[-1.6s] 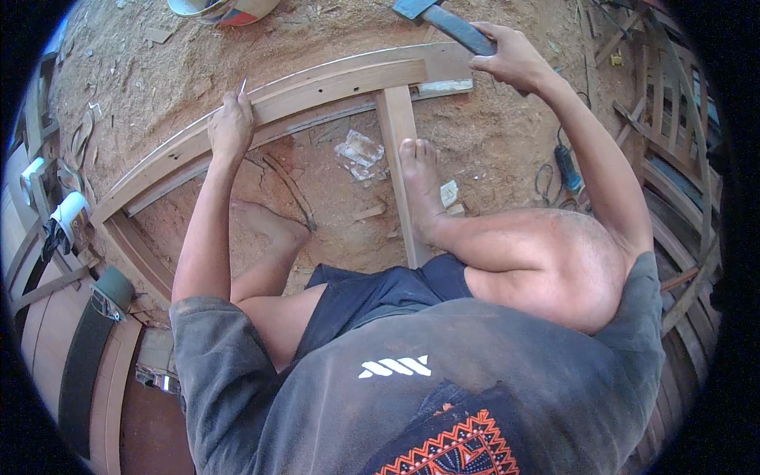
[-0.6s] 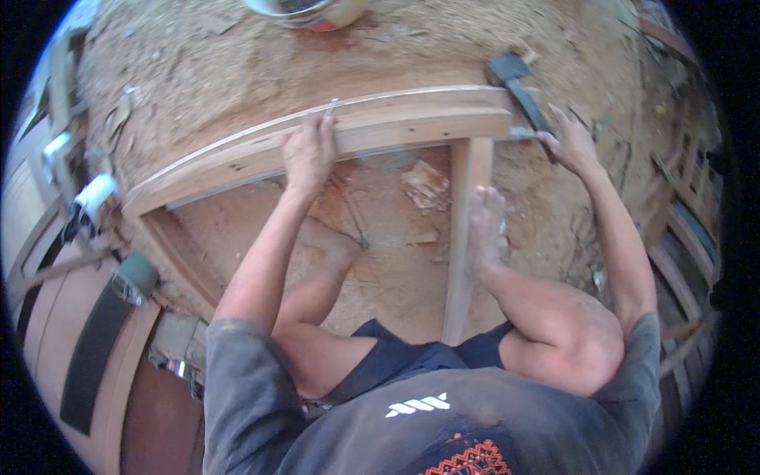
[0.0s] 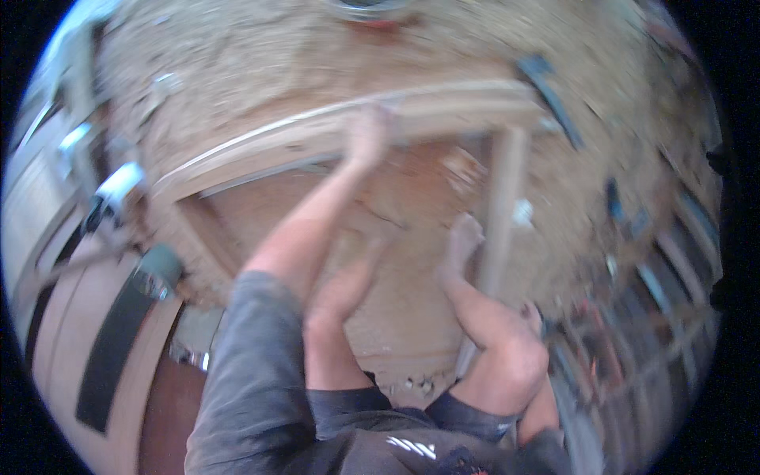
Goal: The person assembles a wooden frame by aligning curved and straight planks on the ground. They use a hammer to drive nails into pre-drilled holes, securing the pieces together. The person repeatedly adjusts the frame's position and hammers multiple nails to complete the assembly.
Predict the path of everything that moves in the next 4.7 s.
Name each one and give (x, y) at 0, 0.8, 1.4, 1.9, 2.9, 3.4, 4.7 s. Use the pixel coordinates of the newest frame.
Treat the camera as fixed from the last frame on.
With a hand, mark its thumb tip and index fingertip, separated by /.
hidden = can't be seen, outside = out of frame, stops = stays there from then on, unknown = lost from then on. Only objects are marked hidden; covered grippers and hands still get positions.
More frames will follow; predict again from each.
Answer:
long metal nail: (286, 118) (201, 149) (192, 162) (401, 91) (363, 90) hidden (364, 119)
wooden plank frame: (332, 135) (285, 148) (321, 142) (368, 126) (337, 123) (346, 128) (379, 127)
left hand: (392, 116)/(383, 114) (203, 154)/(202, 161) (194, 168)/(196, 167) (393, 106)/(387, 108) (367, 106)/(351, 104) (369, 110)/(358, 103) (368, 126)/(362, 121)
right hand: (478, 242)/(493, 234) (507, 121)/(486, 101) (485, 136)/(479, 95) (479, 234)/(497, 225) (480, 305)/(486, 289) (462, 385)/(466, 380) (537, 116)/(541, 118)

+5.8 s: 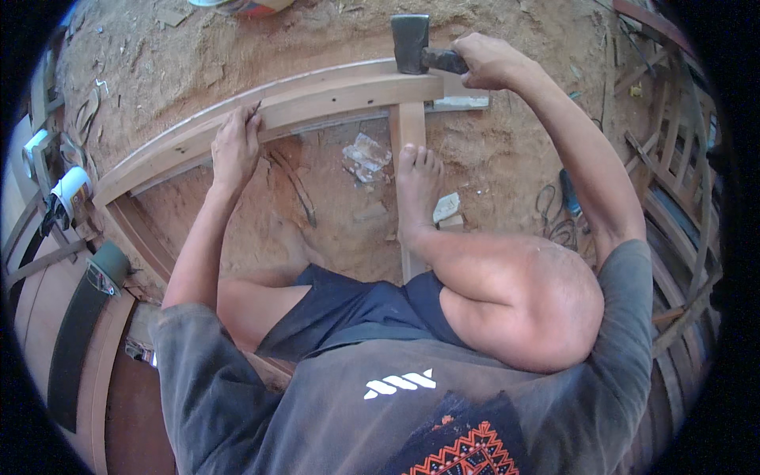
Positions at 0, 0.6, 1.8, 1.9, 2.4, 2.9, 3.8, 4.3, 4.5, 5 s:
hatchet with dark handle: (442, 58) (462, 58) (505, 47) (502, 41) (435, 18) (447, 6) (532, 47) (455, 18) (562, 6) (446, 15)
long metal nail: (255, 109) (296, 60) (400, 43) (401, 43) (399, 43) (402, 46) (403, 51) stops
left hand: (256, 117)/(254, 108) (300, 67)/(300, 62) (408, 53)/(407, 65) (408, 53)/(407, 65) (411, 55)/(408, 65) (411, 58)/(408, 65) (409, 62)/(401, 71) (411, 61)/(404, 69) (413, 66)/(405, 70) (412, 67)/(404, 70)
right hand: (472, 76)/(464, 59) (448, 74)/(459, 68) (481, 60)/(494, 49) (480, 54)/(493, 42) (460, 25)/(454, 6) (481, 11)/outside (524, 68)/(529, 56) (488, 23)/(483, 7) outside (485, 20)/(480, 5)

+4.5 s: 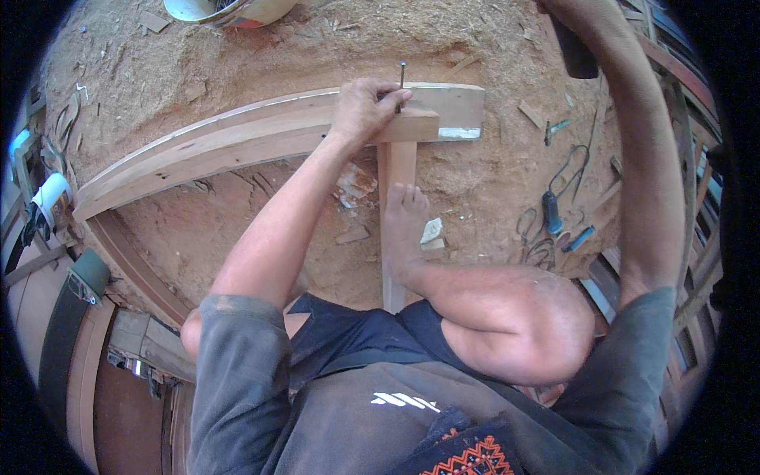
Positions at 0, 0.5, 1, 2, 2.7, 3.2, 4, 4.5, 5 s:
hatchet with dark handle: (575, 47) (448, 41) (521, 169) (591, 36) (472, 71) (476, 48) (449, 95) (464, 104) (413, 71)
long metal nail: (401, 84) (403, 89) (395, 103) stops
left hand: (408, 96)/(399, 98) (407, 98)/(397, 98) (354, 143)/(342, 102) (339, 143)/(345, 116) stops
right hand: (501, 21)/(502, 4) (491, 56)/(488, 38) (498, 180)/(509, 182) outside (510, 80)/(497, 57) (512, 75)/(508, 53) (470, 76)/(477, 58) (494, 108)/(491, 81) (472, 74)/(461, 57)

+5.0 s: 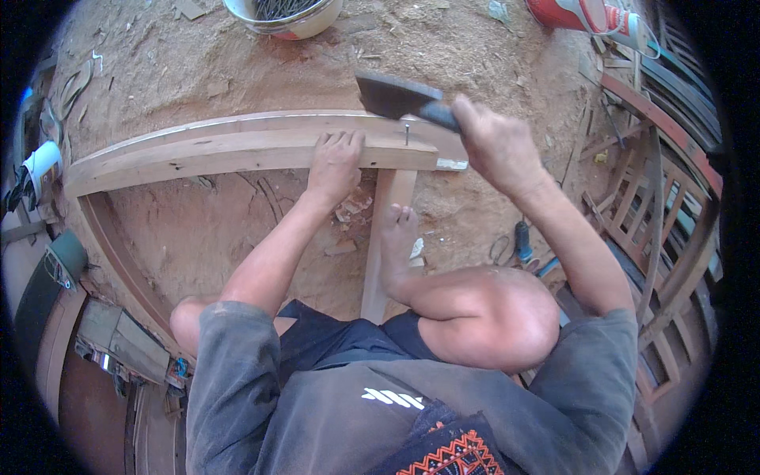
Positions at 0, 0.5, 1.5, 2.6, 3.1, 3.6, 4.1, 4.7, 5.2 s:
hatchet with dark handle: (430, 109) (435, 112) (449, 125) (484, 90) (501, 67) (509, 41) (422, 125) (452, 110) (507, 48)
left hand: (350, 159)/(360, 140) (350, 163)/(358, 141) (344, 165)/(357, 140) (346, 162)/(356, 142) (346, 163)/(356, 144) (346, 163)/(356, 142) (319, 167)/(324, 138) (317, 171)/(324, 137) (314, 172)/(322, 139)
right hand: (476, 118)/(471, 104) (473, 135)/(468, 124) (485, 123)/(486, 104) (511, 114)/(503, 93) (519, 107)/(510, 80) (528, 87)/(524, 67) (460, 127)/(454, 117) (472, 146)/(472, 122) (491, 93)/(493, 71)

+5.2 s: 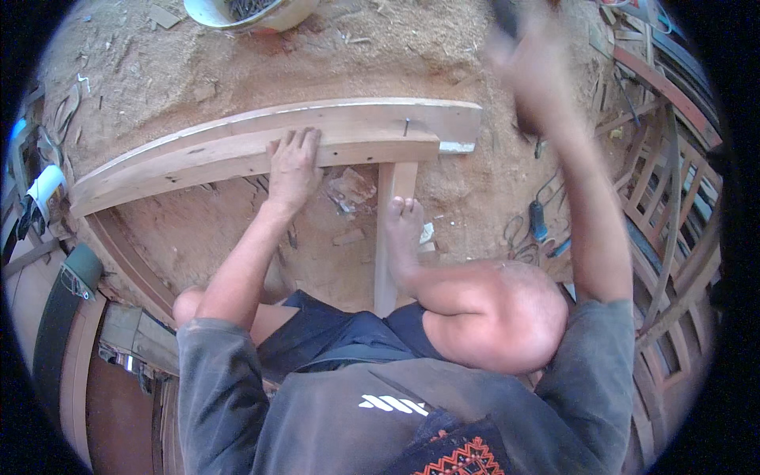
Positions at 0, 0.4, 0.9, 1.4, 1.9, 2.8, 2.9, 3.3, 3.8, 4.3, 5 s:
hatchet with dark handle: (507, 21) (571, 48) (559, 62) (422, 39) (381, 87) (440, 78) (409, 66) (441, 71) (450, 90) (532, 45) (473, 115)
right hand: (492, 72)/(494, 48) (513, 19)/(514, 8) (504, 57)/(505, 33) (481, 85)/(484, 61) (452, 106)/(439, 92) (476, 109)/(471, 78) (457, 104)/(450, 73) (484, 95)/(478, 77) (476, 128)/(475, 106) (491, 46)/(492, 27) (505, 140)/(503, 120)

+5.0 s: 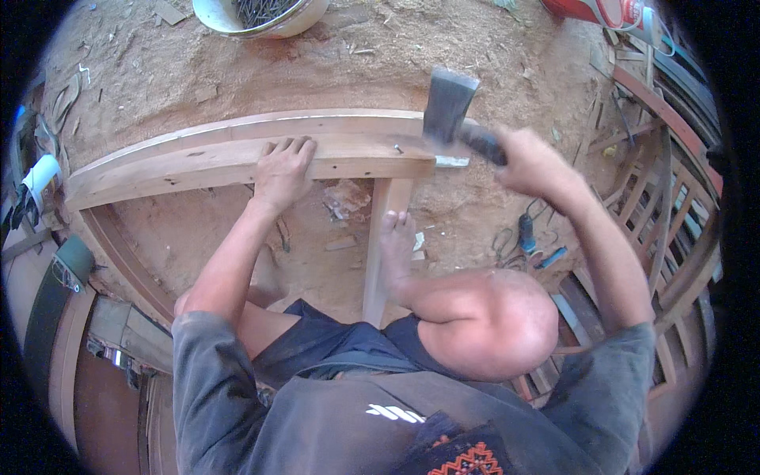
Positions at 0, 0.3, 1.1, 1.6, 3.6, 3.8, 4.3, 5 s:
hatchet with dark handle: (470, 134) (443, 72) (446, 118) (473, 153) (447, 139) (484, 52) (462, 104) (467, 134)
right hand: (500, 160)/(499, 140) (472, 125)/(482, 95) (472, 149)/(474, 127) (467, 182)/(484, 164) (475, 155)/(473, 127) (499, 93)/(493, 59) (481, 148)/(486, 127) (490, 168)/(486, 140)

